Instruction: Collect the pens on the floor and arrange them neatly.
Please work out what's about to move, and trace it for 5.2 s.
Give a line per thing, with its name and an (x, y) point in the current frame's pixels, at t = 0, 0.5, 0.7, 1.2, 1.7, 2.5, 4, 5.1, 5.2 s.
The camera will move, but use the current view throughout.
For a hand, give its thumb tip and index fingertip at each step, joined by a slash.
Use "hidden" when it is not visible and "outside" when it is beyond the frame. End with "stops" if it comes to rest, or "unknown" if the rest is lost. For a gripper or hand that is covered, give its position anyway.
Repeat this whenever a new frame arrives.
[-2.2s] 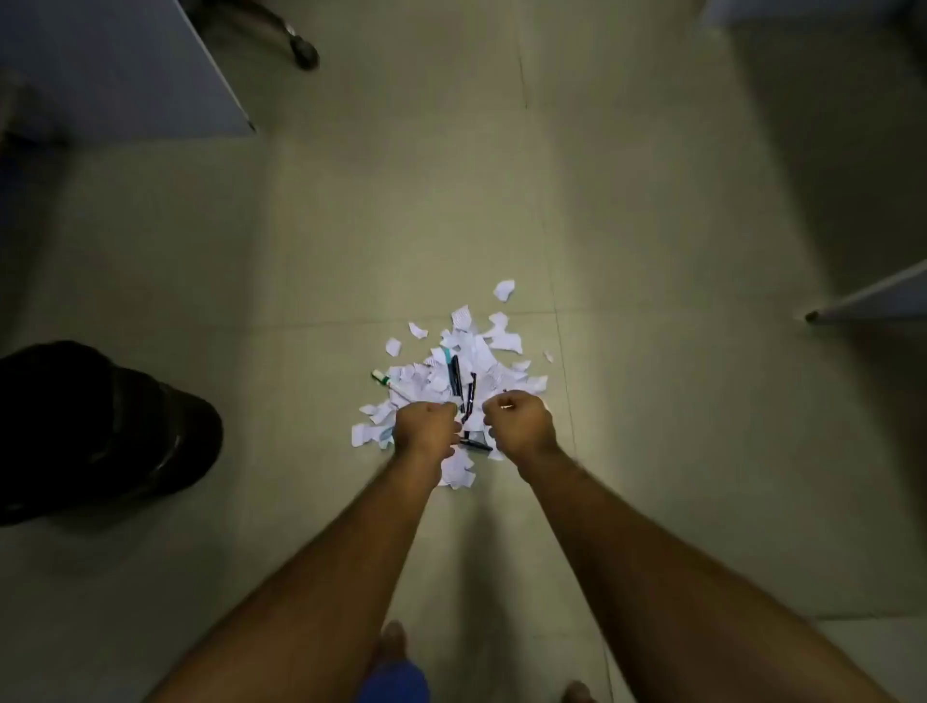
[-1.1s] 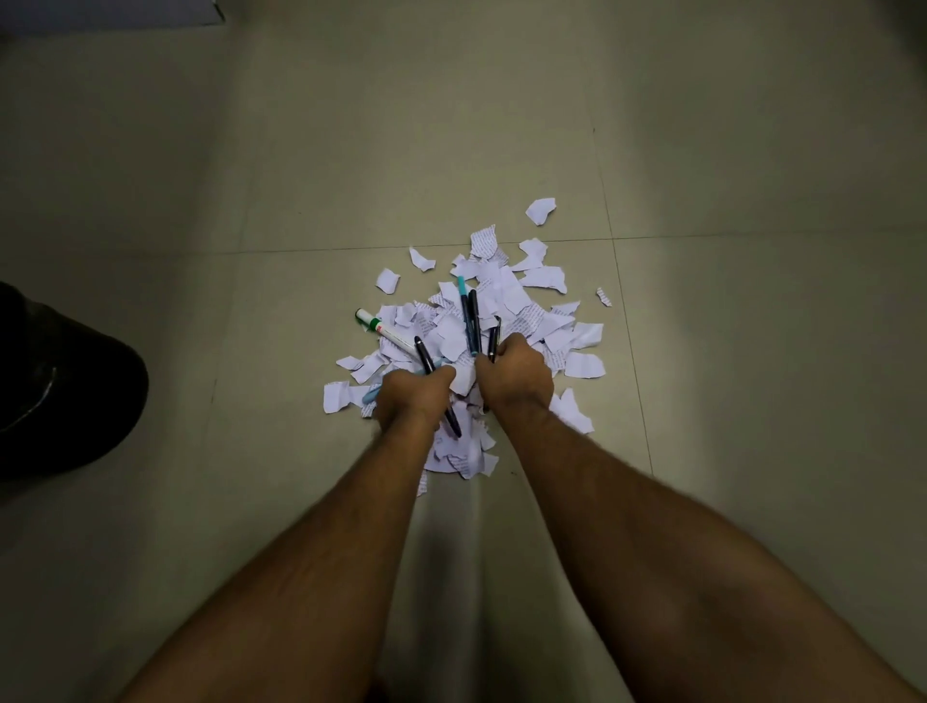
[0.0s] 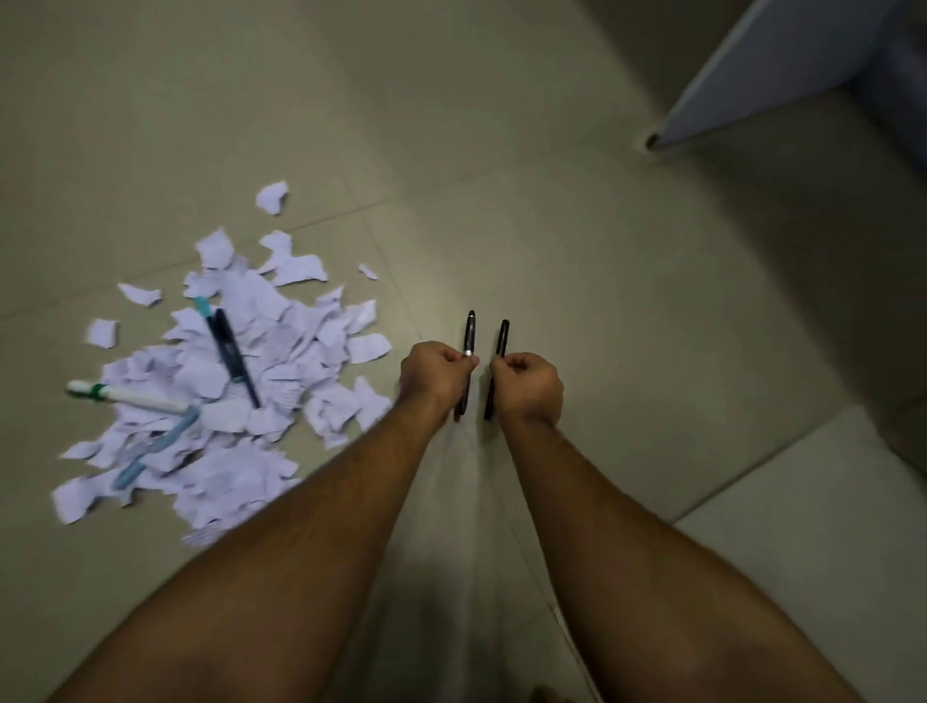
black pen with silver trim: (466, 362) (498, 359) stops
glossy black pen: (497, 367) (525, 368) stops
teal-capped pen: (217, 338) (217, 338) (217, 338) (217, 338) (213, 331) (499, 357) (509, 352) stops
slim dark pen: (237, 357) (237, 357) (237, 357) (237, 357) (206, 337) (526, 379) (539, 367) stops
light blue pen: (156, 448) (156, 448) (156, 448) (156, 448) (156, 448) (156, 448) hidden (336, 370) (407, 369)
white marker with green band: (127, 397) (127, 397) (127, 397) (127, 397) (127, 397) (127, 397) (125, 395) (384, 323) (450, 349)
left hand: (479, 353)/(470, 366) (470, 347)/(464, 361) (373, 331)/(374, 345) (226, 367)/(220, 374) (233, 351)/(207, 370) (502, 386)/(491, 399) (129, 426)/(131, 441) (347, 370)/(338, 357) (416, 382)/(409, 367)
right hand: (500, 358)/(500, 362) (499, 354)/(502, 359) (410, 338)/(411, 340) (255, 366)/(266, 356) (229, 363)/(245, 355) (519, 398)/(521, 396) (145, 405)/(152, 389) (372, 359)/(382, 361) (436, 383)/(444, 384)

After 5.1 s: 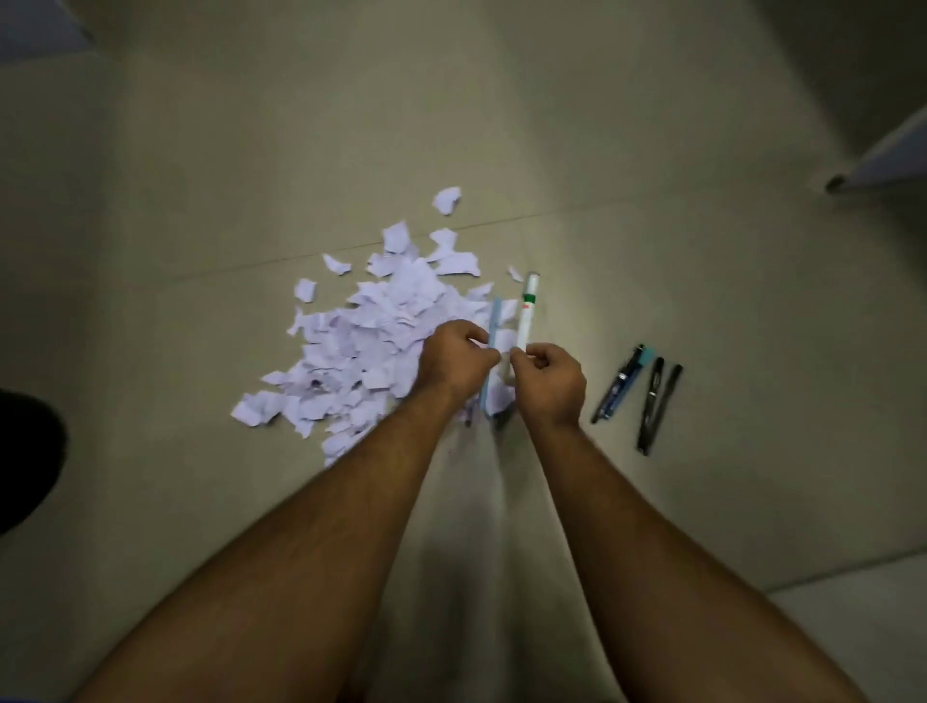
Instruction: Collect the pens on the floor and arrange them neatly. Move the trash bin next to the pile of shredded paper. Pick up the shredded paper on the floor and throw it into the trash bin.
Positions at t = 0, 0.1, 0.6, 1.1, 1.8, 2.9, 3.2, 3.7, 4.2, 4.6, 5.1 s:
light blue pen: (490, 352) (547, 364) (683, 406) hidden hidden hidden hidden (660, 408) stops
white marker with green band: (524, 322) (579, 357) (688, 405) stops
black lined trash bin: (26, 457) (26, 457) (26, 457) (26, 457) (26, 457) outside outside outside stops
shredded white paper: (374, 341) (374, 341) (374, 341) (374, 341) (374, 341) (374, 341) (374, 341) (374, 341) (374, 341) (384, 384) (351, 344)
left hand: (496, 355)/(488, 343) (551, 378)/(546, 363) (672, 417)/(671, 407) (625, 366)/(633, 361) (37, 340)/(51, 344) outside (16, 414)/outside (253, 396)/(259, 385) (397, 406)/(369, 364) (364, 386)/(369, 382) (307, 373)/(324, 370)
right hand: (516, 350)/(522, 354) (567, 383)/(573, 387) (683, 427)/(686, 431) (675, 382)/(663, 380) (119, 303)/(125, 311) outside/(18, 316) (16, 351)/(57, 314) (261, 349)/(257, 345) (396, 410)/(404, 349) (402, 385)/(398, 378) (386, 337)/(393, 340)

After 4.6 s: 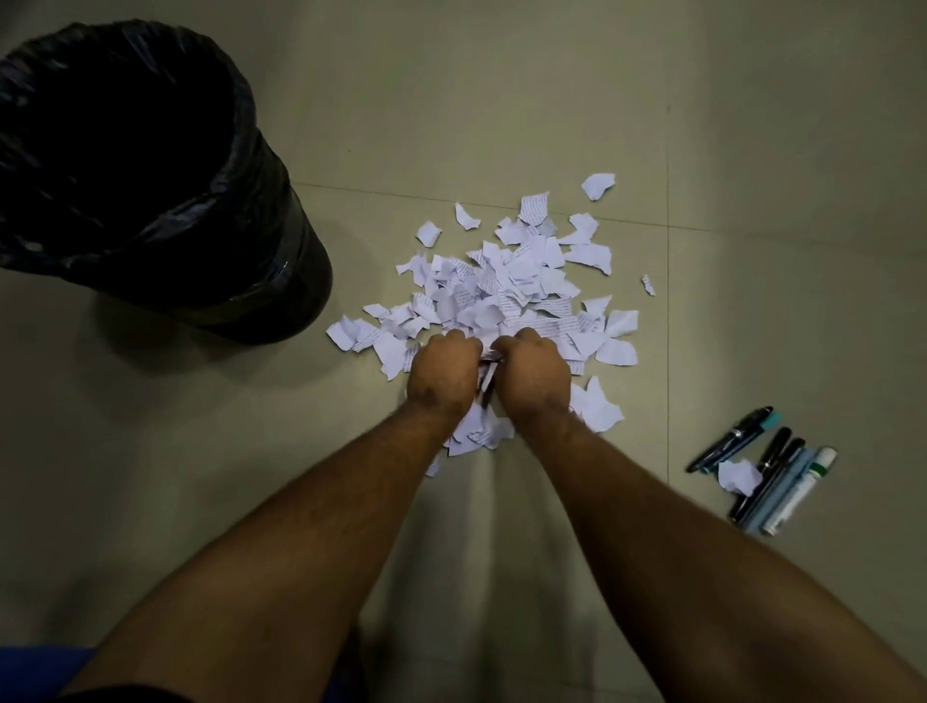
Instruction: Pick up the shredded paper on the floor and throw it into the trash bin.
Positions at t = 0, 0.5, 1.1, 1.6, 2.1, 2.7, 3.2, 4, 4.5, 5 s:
shredded white paper: (488, 355) (477, 303) (181, 16) (68, 116) (429, 328) (429, 328) (509, 324) (507, 349) (485, 295) outside
left hand: (465, 350)/(469, 347) (423, 318)/(441, 320) outside/(175, 30) (60, 81)/(39, 64) (292, 55)/(292, 48) (503, 363)/(482, 294) (463, 357)/(472, 326) (469, 358)/(480, 348) (452, 284)/(464, 279) outside/(111, 13)
right hand: (503, 363)/(498, 354) (511, 308)/(514, 314) (237, 25)/(252, 64) (80, 74)/(116, 65) outside/(330, 11) (501, 346)/(538, 300) (523, 346)/(515, 337) (516, 367)/(512, 353) (502, 284)/(503, 289) outside/(138, 12)

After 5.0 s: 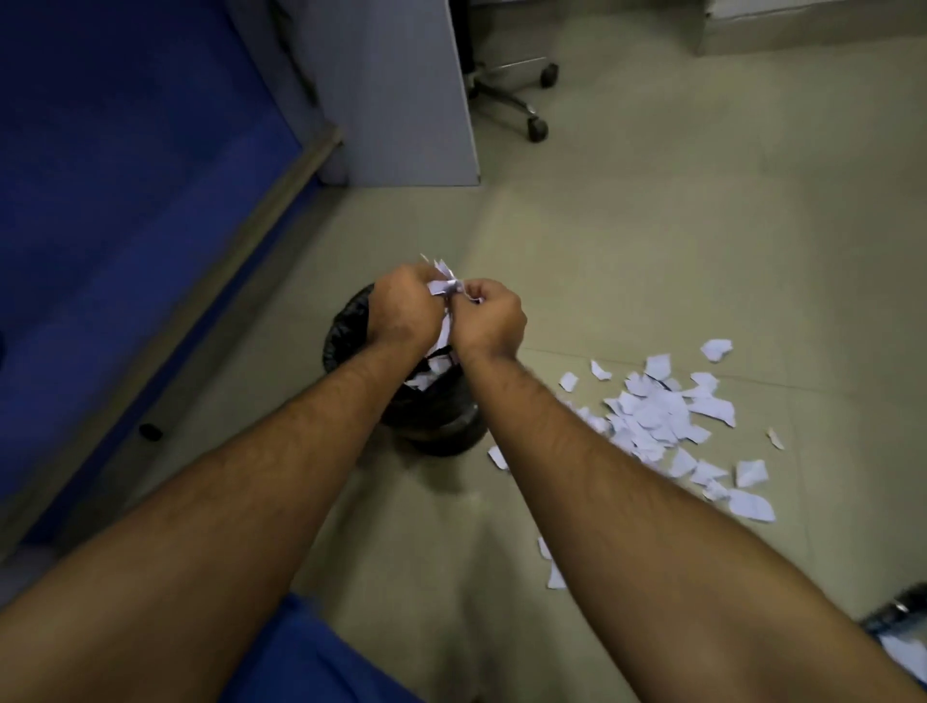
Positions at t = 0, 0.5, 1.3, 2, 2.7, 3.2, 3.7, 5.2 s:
shredded white paper: (445, 293) (407, 372) (407, 372) (640, 461) (632, 466) (633, 443) (510, 302) (607, 501)
left hand: (448, 279)/(446, 294) (384, 326)/(379, 314) (615, 413)/(619, 411) (634, 500)/(619, 447) (606, 472)/(609, 470) (599, 433)/(597, 445) (476, 293)/(466, 313) (547, 335)/(539, 322)
right hand: (458, 286)/(455, 291) (405, 322)/(409, 303) (651, 409)/(650, 406) (648, 481)/(653, 463) (646, 486)/(641, 477) (661, 447)/(658, 456) (506, 303)/(513, 334) (569, 328)/(563, 318)

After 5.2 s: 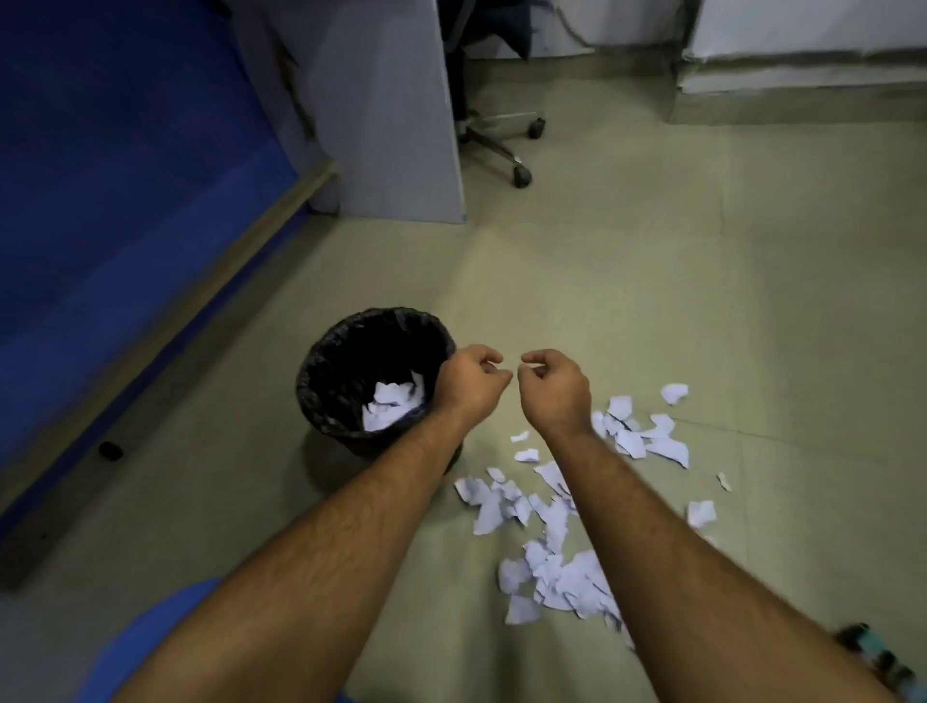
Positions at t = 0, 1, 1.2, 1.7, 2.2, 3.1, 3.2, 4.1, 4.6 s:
shredded white paper: (558, 536) (587, 533) (584, 544) (582, 533) (579, 520) (354, 353) (357, 369) (567, 517) (583, 494)
left hand: (508, 374)/(502, 362) (578, 563)/(557, 491) (577, 608)/(575, 510) (555, 538)/(558, 525) (546, 509)/(555, 517) (353, 351)/(353, 343) (350, 365)/(348, 339) (561, 479)/(562, 457) (564, 498)/(560, 466)
right hand: (529, 369)/(524, 359) (593, 556)/(632, 522) (570, 569)/(606, 518) (597, 549)/(596, 535) (603, 516)/(594, 510) (373, 338)/(376, 359) (371, 354)/(380, 352) (582, 466)/(589, 448) (595, 495)/(622, 480)

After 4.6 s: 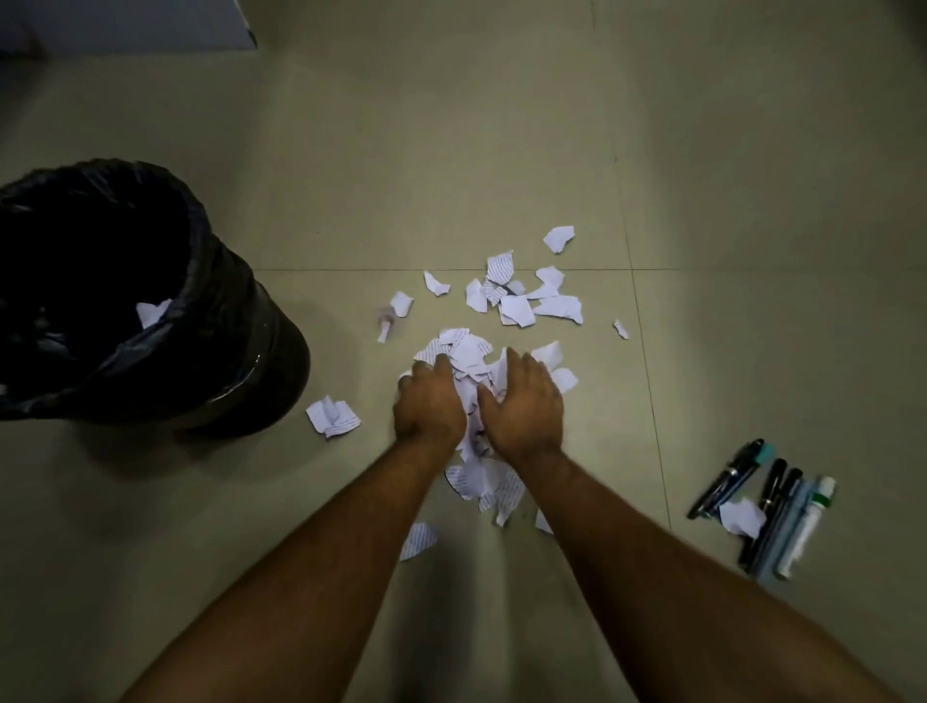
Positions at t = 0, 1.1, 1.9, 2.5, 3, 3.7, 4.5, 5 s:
shredded white paper: (474, 384) (457, 392) (200, 268) (471, 442) (471, 442) (474, 438) (454, 415) (442, 420)
left hand: (449, 396)/(440, 359) (417, 398)/(432, 393) (29, 276)/(53, 269) (34, 219)/(80, 198) (433, 389)/(436, 372) (452, 475)/(452, 451) (434, 505)/(420, 493) (407, 455)/(403, 445)
right hand: (484, 385)/(515, 357) (492, 397)/(482, 384) (65, 260)/(58, 247) (89, 194)/(70, 161) (475, 392)/(474, 373) (497, 463)/(500, 435) (476, 470)/(489, 459) (473, 426)/(483, 409)

